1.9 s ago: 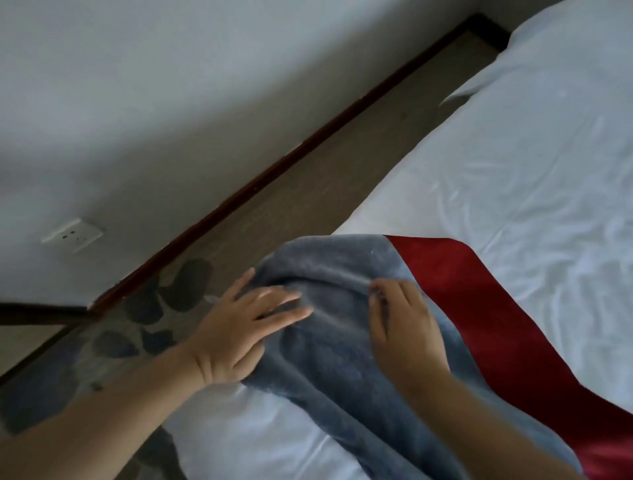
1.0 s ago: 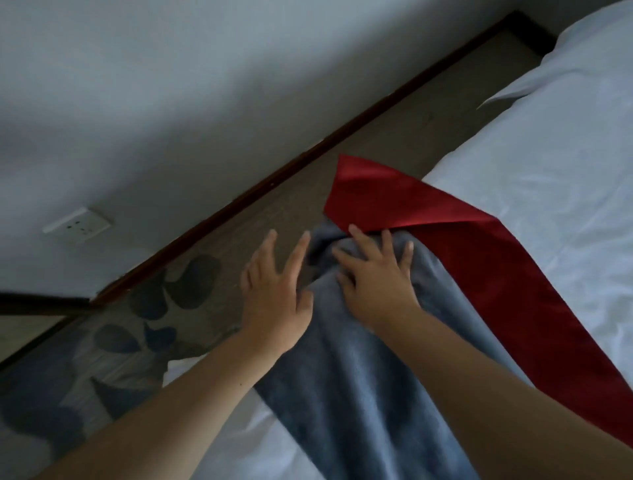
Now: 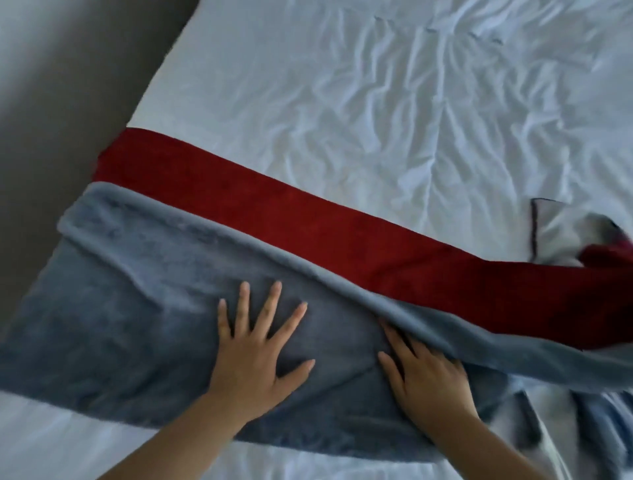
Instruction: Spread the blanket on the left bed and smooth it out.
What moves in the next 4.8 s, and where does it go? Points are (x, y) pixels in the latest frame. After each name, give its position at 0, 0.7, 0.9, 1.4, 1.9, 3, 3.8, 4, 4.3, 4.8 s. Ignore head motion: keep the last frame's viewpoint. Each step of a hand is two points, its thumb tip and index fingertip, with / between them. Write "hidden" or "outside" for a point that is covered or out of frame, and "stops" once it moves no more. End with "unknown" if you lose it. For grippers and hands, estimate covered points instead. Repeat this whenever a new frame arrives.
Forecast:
blue-gray blanket with red stripe: (341, 322) (466, 354) (489, 352) (552, 372) (616, 388) outside (573, 404) (489, 385) (391, 360) (281, 316)
left hand: (312, 364)/(302, 308) (557, 467)/(559, 408) (571, 477)/(559, 413) outside outside outside (621, 426)/(604, 401) (507, 356)/(496, 327) (375, 310)/(379, 279) (216, 238)/(228, 215)
right hand: (388, 358)/(391, 332) (584, 476)/(584, 421) (631, 469)/(600, 437) outside outside outside outside (560, 384)/(535, 346) (410, 324)/(396, 289) (249, 254)/(241, 228)

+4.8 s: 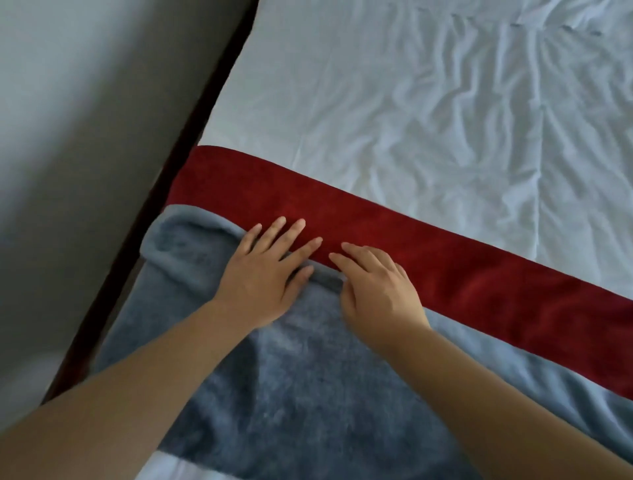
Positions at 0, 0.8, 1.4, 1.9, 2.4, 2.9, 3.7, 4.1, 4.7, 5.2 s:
blue-gray blanket with red stripe: (386, 356) (368, 285) (437, 327) (477, 361) (509, 360) (590, 372) (632, 363) outside outside outside
left hand: (307, 266)/(314, 239) (305, 203)/(308, 175) outside/(372, 409) (307, 443)/(338, 379) (441, 465)/(452, 377) outside outside outside (515, 426)/(600, 418) (574, 478)/(585, 433)
right hand: (347, 285)/(333, 254) (342, 170)/(338, 141) (384, 479)/(382, 402) outside (486, 457)/(464, 393) outside outside outside outside outside

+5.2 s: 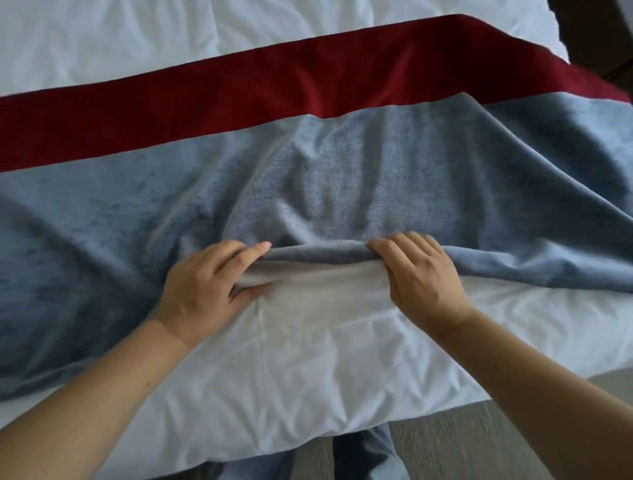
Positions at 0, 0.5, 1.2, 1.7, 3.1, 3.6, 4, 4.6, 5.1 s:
blue-gray blanket with red stripe: (287, 178) (272, 203) (296, 207) (424, 191) (468, 161) (473, 196) (480, 195) (470, 172) (445, 153)
left hand: (265, 277)/(261, 240) (264, 340)/(287, 332) (393, 342)/(382, 279) (525, 285)/(567, 236) (569, 107)/(546, 100) (552, 180)/(554, 154) (544, 188)/(558, 143) (548, 157)/(541, 127) (525, 56)/outside
right hand: (391, 253)/(375, 242) (406, 314)/(382, 297) (410, 320)/(374, 273) (578, 243)/(556, 224) (596, 137)/(573, 138) (584, 169)/(577, 162) outside (598, 137)/(599, 110) (630, 33)/outside

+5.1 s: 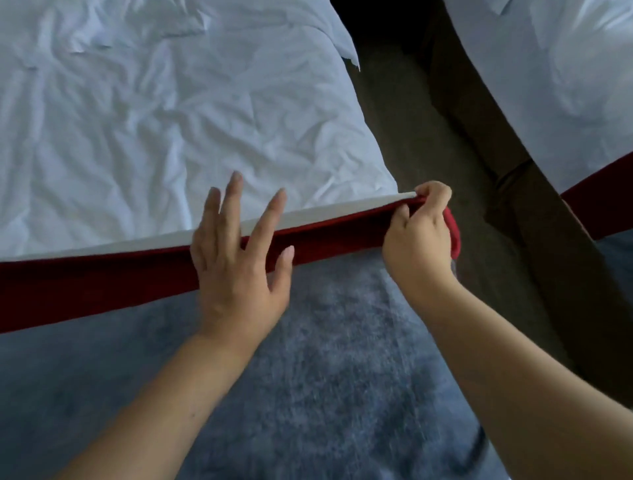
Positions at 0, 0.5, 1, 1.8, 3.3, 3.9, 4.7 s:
blue-gray blanket with red stripe: (188, 366) (171, 378) (128, 395) outside (1, 451) (70, 425) (67, 425)
left hand: (283, 246)/(274, 196) (304, 382)/(289, 329) outside/(236, 429) outside outside outside (62, 438)/(63, 385)
right hand: (407, 209)/(415, 192) (312, 346)/(316, 301) (240, 462)/(249, 406) outside outside/(66, 471) (206, 401)/(226, 348) (117, 418)/(129, 362)

